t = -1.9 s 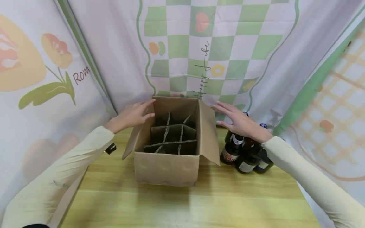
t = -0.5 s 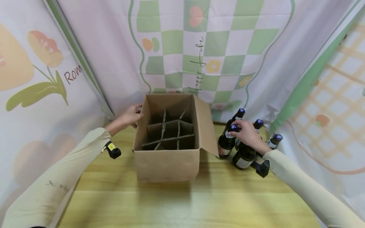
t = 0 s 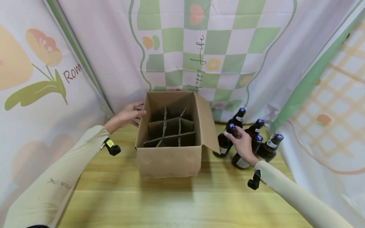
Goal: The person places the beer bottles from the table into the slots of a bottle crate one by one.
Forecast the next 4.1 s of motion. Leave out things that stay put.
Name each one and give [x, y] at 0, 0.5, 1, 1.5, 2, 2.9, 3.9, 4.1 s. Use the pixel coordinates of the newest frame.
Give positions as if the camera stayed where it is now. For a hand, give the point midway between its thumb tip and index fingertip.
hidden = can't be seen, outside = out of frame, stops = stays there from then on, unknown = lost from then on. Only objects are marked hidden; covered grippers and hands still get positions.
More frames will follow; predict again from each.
brown beer bottle with blue cap: [224, 142] [224, 142] [222, 142] [224, 136] [229, 128] [234, 112] [225, 91] [220, 89]
right hand: [236, 128] [234, 128] [236, 124] [238, 120] [244, 108] [253, 90] [248, 68] [243, 66]

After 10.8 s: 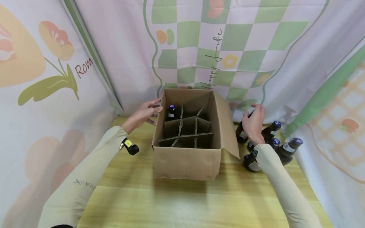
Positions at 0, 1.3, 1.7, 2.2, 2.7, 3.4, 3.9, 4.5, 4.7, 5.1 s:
brown beer bottle with blue cap: [244, 129] [243, 124] [242, 124] [242, 126] [241, 126] [239, 131] [242, 128] [244, 126] [245, 124] [246, 120]
right hand: [257, 107] [253, 114] [250, 117] [250, 117] [247, 118] [251, 120] [258, 116] [269, 105] [273, 102] [274, 94]

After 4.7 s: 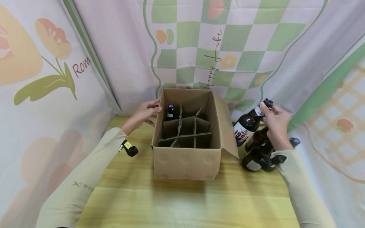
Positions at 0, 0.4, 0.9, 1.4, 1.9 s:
brown beer bottle with blue cap: [249, 124] [251, 119] [253, 114] [257, 103] [246, 95]
right hand: [271, 102] [273, 95] [276, 86] [281, 74] [270, 63]

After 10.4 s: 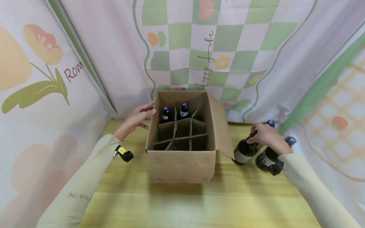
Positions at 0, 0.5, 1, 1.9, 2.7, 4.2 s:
brown beer bottle with blue cap: [246, 149] [240, 140] [239, 136] [238, 136] [239, 136] [244, 122]
right hand: [257, 138] [252, 129] [250, 125] [248, 126] [249, 124] [260, 101]

